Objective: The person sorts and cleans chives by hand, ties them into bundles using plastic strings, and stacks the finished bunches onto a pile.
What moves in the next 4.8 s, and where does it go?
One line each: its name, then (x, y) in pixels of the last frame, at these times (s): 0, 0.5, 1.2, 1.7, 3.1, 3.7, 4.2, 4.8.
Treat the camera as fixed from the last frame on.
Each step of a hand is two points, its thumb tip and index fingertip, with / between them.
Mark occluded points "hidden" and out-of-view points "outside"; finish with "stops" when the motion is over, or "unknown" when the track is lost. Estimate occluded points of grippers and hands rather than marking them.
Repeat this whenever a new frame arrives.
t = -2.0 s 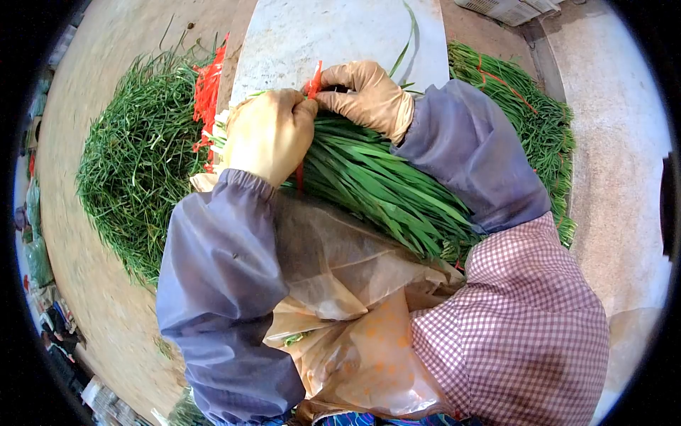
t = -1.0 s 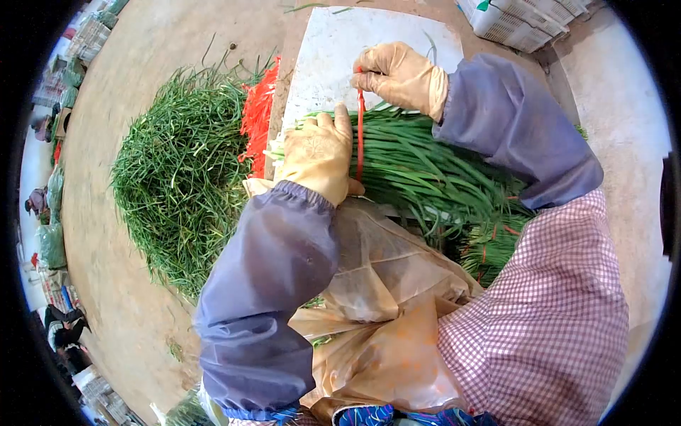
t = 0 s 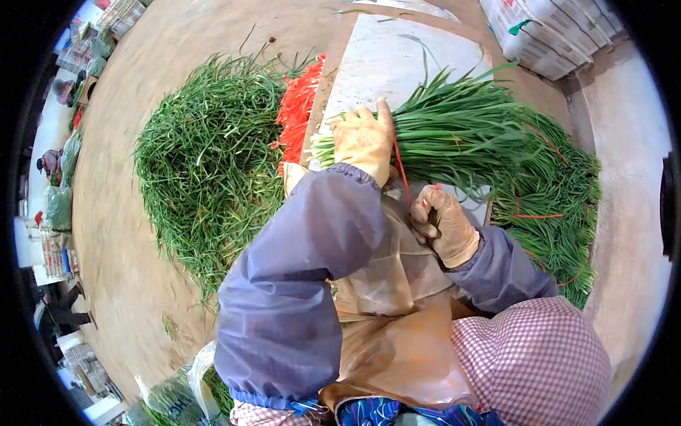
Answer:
left hand: (382, 162)/(376, 101) (399, 173)/(381, 109) (401, 172)/(383, 115) stops
right hand: (427, 187)/(426, 213) (391, 198)/(387, 197) (445, 150)/(457, 148) (530, 114)/(524, 123) (481, 90)/(479, 91) (472, 95)/(472, 87) (550, 68)/(539, 65) (447, 74)/(453, 70)

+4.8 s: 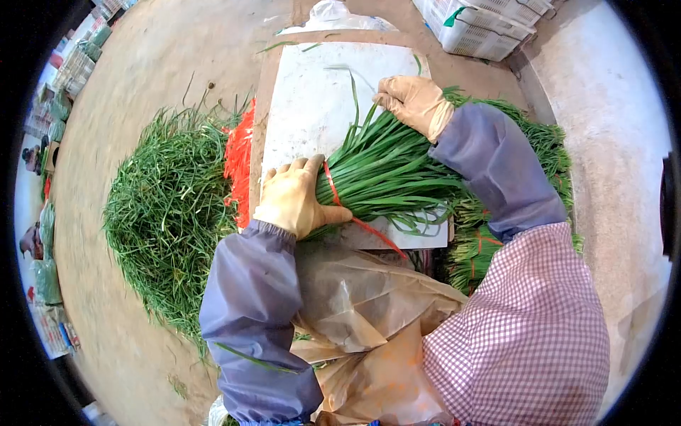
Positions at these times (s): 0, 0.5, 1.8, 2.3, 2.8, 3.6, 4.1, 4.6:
bundle of green chives: (367, 173) (368, 167) (375, 166) (337, 119) (315, 130) (312, 188) (318, 179) (316, 179)
red plastic tie: (338, 202) (336, 199) (333, 195) (345, 157) (333, 172) (310, 198) (318, 192) (321, 187)
left hand: (344, 215)/(318, 157) (346, 214)/(318, 162) (347, 211)/(320, 160) (342, 212)/(274, 115) (290, 201)/(247, 158) (170, 219)/(190, 196) (206, 211)/(216, 198) (229, 216)/(226, 208)
right hand: (374, 99)/(381, 91) (381, 243)/(379, 227) (351, 235)/(354, 242) (349, 197)/(350, 202) (358, 164)/(354, 160) (307, 245)/(317, 256) (312, 233)/(324, 246) (324, 200)/(327, 223)

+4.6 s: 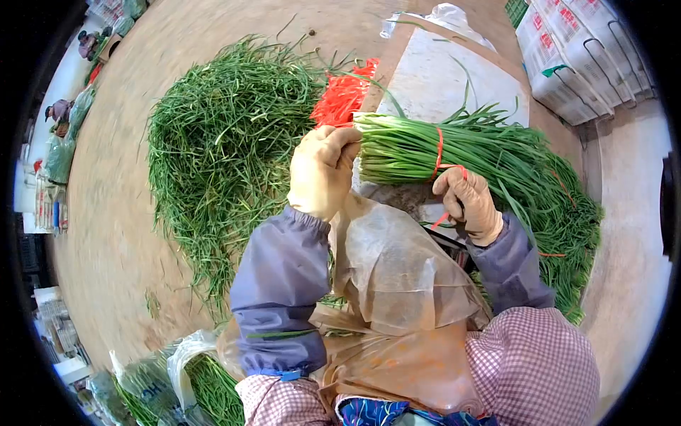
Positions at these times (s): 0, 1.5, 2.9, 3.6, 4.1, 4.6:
bundle of green chives: (458, 151) (470, 145) (476, 148) (298, 88) (234, 385) (239, 384)
red plastic tie: (438, 162) (432, 163) (437, 172) (232, 123) (242, 420) (252, 420)
left hand: (353, 145)/(357, 136) (424, 164)/(434, 104) (431, 174)/(439, 115) (270, 168)/(252, 156) outside/(272, 405) outside/(280, 397)
right hand: (455, 171)/(439, 193) (458, 200)/(451, 230) (545, 162)/(538, 172) (556, 218)/(535, 219) (277, 321)/(257, 316) (284, 404)/(272, 403)

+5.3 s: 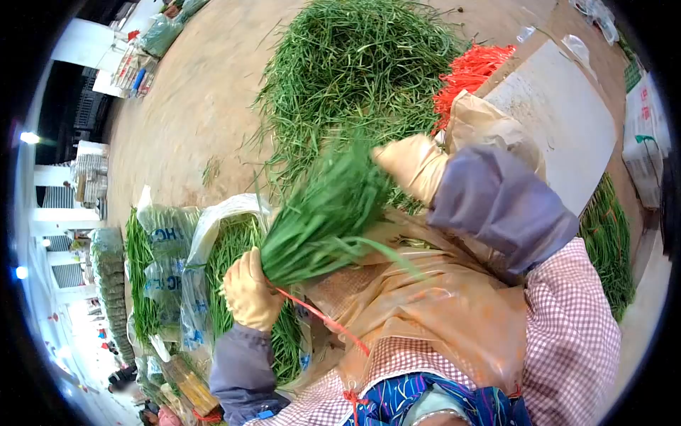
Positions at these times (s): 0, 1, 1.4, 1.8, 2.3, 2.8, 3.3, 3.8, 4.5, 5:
bundle of green chives: (314, 229) (337, 278) (397, 256) (625, 240) (602, 322) (583, 338) stops
red plastic tie: (293, 298) (324, 302) (457, 305) (643, 253) (615, 352) (593, 357) stops
left hand: (280, 285)/(253, 249) (349, 268)/(338, 244) (382, 222)/(365, 185) (628, 161)/(608, 127) (595, 213)/(571, 153) (503, 153)/(487, 120) (541, 161)/(515, 119) (494, 114)/(482, 85) (521, 140)/(513, 112) (500, 130)/(492, 104)
right hand: (392, 164)/(386, 159) (339, 287)/(313, 236) (394, 292)/(383, 209) (589, 306)/(624, 201) (604, 351)/(599, 350) (569, 345)/(568, 346) (557, 378)/(553, 379) (570, 366)/(560, 377) (573, 355)/(561, 367) (579, 364)/(567, 372)

